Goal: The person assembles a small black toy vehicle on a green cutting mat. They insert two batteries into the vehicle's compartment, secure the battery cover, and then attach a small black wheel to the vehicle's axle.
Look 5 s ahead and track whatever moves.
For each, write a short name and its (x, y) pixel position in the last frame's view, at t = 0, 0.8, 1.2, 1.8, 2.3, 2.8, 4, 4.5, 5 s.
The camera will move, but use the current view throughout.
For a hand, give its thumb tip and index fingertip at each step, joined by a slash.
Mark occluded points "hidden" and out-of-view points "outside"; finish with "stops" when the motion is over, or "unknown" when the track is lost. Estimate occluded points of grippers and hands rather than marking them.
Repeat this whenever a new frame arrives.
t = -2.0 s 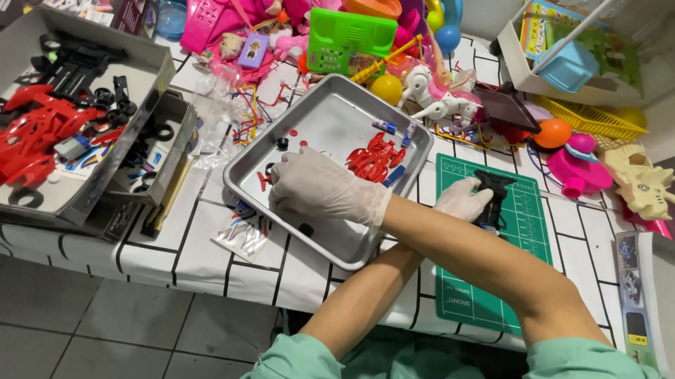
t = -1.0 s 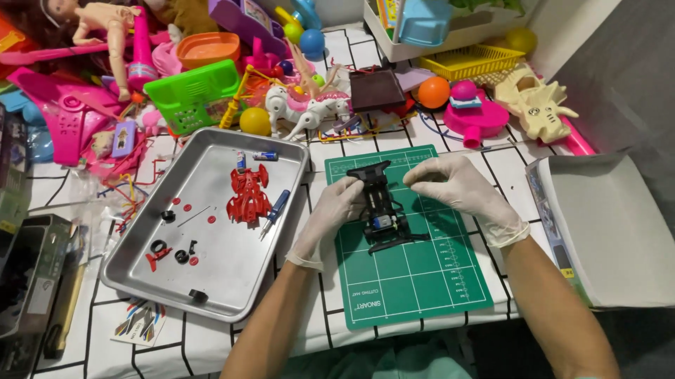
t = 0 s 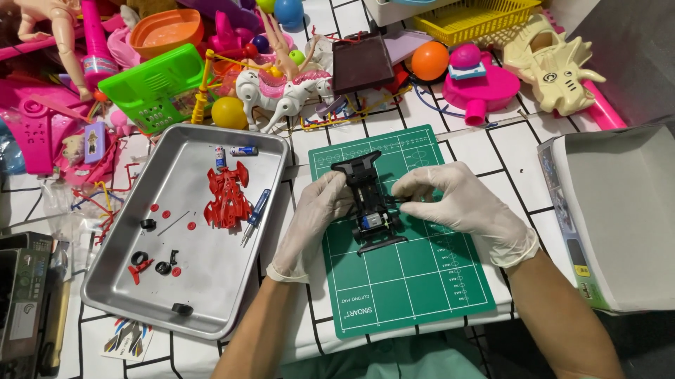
small black plastic clip: (393, 201) (366, 198) (367, 199) hidden hidden hidden hidden hidden hidden
left hand: (346, 180)/(350, 187) (352, 184)/(364, 182) (367, 191)/(362, 178) (376, 203)/(366, 178) (380, 205)/(368, 185) (379, 205)/(366, 192) (382, 204)/(371, 191) (387, 207)/(375, 188) (377, 213)/(374, 183)
right hand: (403, 208)/(392, 195) (376, 197)/(372, 197) (376, 199)/(374, 200) (378, 201)/(377, 197) (379, 206)/(377, 195) (392, 203)/(381, 194) (377, 209)/(376, 199) (386, 208)/(379, 202) (387, 205)/(383, 192)

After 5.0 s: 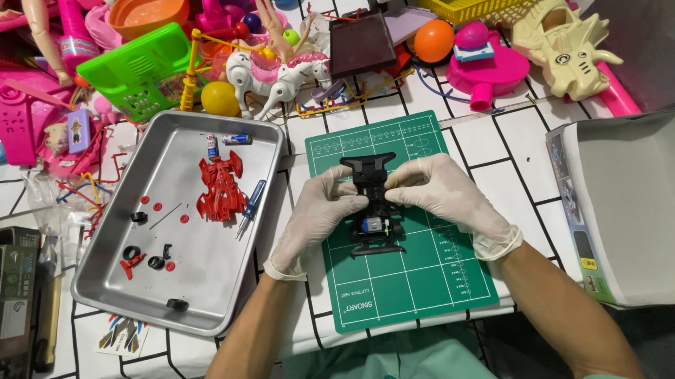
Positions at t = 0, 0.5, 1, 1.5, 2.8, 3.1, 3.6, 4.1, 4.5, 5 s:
black toy car chassis: (372, 205) (373, 204) (375, 207) (374, 205) (380, 212) (382, 211) (404, 220) (404, 232) (404, 234) (390, 231)
left hand: (376, 205)/(372, 173) (368, 195)/(366, 169) (371, 195)/(362, 172) (369, 198)/(354, 166) (345, 181)/(343, 192) (345, 191)/(341, 204) (356, 202)/(354, 218) (337, 193)/(341, 205) (339, 192)/(345, 199) (321, 188)/(327, 190)
right hand: (386, 196)/(382, 182) (386, 194)/(380, 184) (381, 199)/(374, 185) (384, 194)/(377, 181) (395, 172)/(383, 163) (384, 166)/(372, 155) (210, 231)/(195, 228) (174, 220)/(169, 217) (163, 215)/(138, 210) (147, 223)/(135, 214)

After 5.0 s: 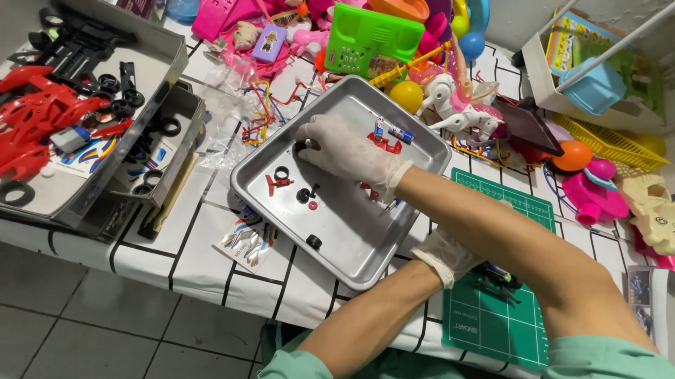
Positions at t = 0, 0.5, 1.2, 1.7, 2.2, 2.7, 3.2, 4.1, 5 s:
black toy car chassis: (496, 274) (502, 254) (512, 257) stops
small black wheel: (301, 146) (489, 140) (530, 174) (552, 193) (568, 205) stops
left hand: (496, 210)/(492, 214) (519, 204)/(513, 203) (567, 205)/(555, 186) (559, 196)/(562, 181) (571, 206)/(573, 191) (573, 205)/(574, 191) (576, 206)/(577, 192) (573, 206)/(573, 193) (571, 213)/(569, 198)
right hand: (302, 152)/(291, 139) (483, 154)/(489, 134) (554, 204)/(564, 195) (565, 212)/(561, 204) (569, 217)/(561, 218) (565, 218)/(556, 212) (565, 219)/(554, 213) (574, 215)/(562, 211) (572, 218)/(558, 214)

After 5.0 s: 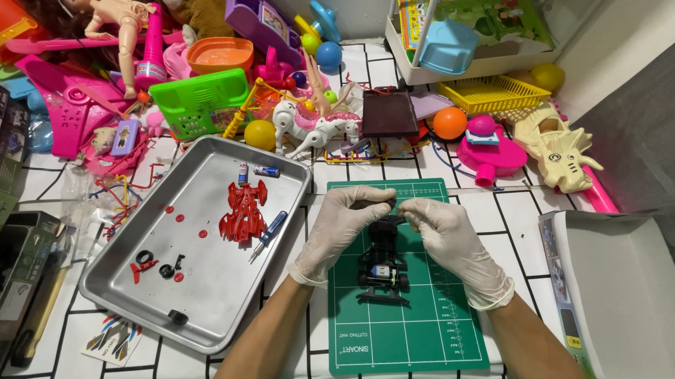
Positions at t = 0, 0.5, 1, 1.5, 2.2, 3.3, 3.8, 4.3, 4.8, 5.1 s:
left hand: (395, 207)/(393, 191) (403, 212)/(397, 196) (397, 197)/(395, 180) (399, 215)/(398, 204) (395, 223)/(395, 205) (394, 220)/(396, 205) (392, 211)/(392, 212) (393, 211)/(395, 196) (392, 219)/(400, 204) (370, 218)/(371, 201)
right hand: (410, 207)/(394, 209) (408, 211)/(393, 216) (407, 200)/(399, 203) (408, 214)/(393, 216) (401, 220)/(385, 223) (401, 217)/(386, 219) (398, 210)/(388, 211) (397, 208)/(386, 210) (392, 212)/(385, 217) (402, 205)/(397, 207)

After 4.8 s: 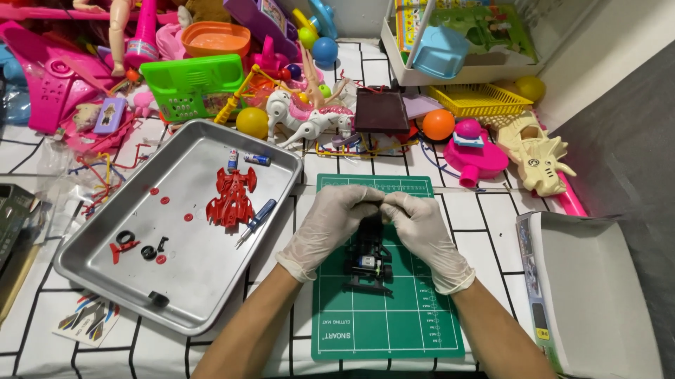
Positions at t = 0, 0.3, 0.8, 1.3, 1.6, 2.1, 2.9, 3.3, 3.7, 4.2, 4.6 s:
small black wheel: (382, 197) (383, 195) (380, 202) (384, 198) (396, 185) (387, 195) (385, 205) stops
small black wheel: (158, 299) (158, 299) (239, 264) (343, 219) (380, 176) (380, 189) (379, 202) (379, 203) (383, 197) (383, 200) (383, 203)
left hand: (382, 211)/(390, 196) (361, 208)/(363, 191) (174, 297)/(165, 288) (343, 236)/(344, 228) (381, 184)/(381, 158) (384, 196)/(382, 174) (386, 204)/(385, 191) (388, 205)/(383, 192) (391, 200)/(387, 188) (388, 206)/(386, 192) (393, 211)/(391, 189)
right hand: (382, 205)/(375, 209) (392, 198)/(387, 199) (388, 207)/(384, 207) (391, 202)/(384, 201) (403, 190)/(396, 189) (390, 200)/(385, 196) (389, 208)/(382, 210) (390, 208)/(381, 209) (391, 205)/(383, 207) (392, 205)/(382, 203) (393, 207)/(382, 210)

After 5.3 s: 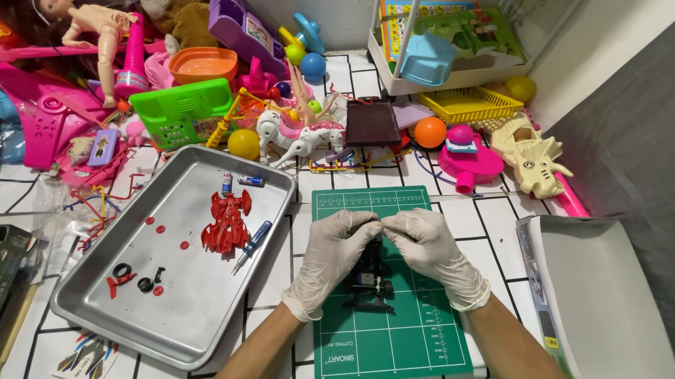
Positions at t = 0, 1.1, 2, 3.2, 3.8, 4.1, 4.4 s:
right hand: (383, 224)/(374, 229) (384, 226)/(374, 233) (383, 234)/(377, 244) (385, 229)/(377, 240) stops

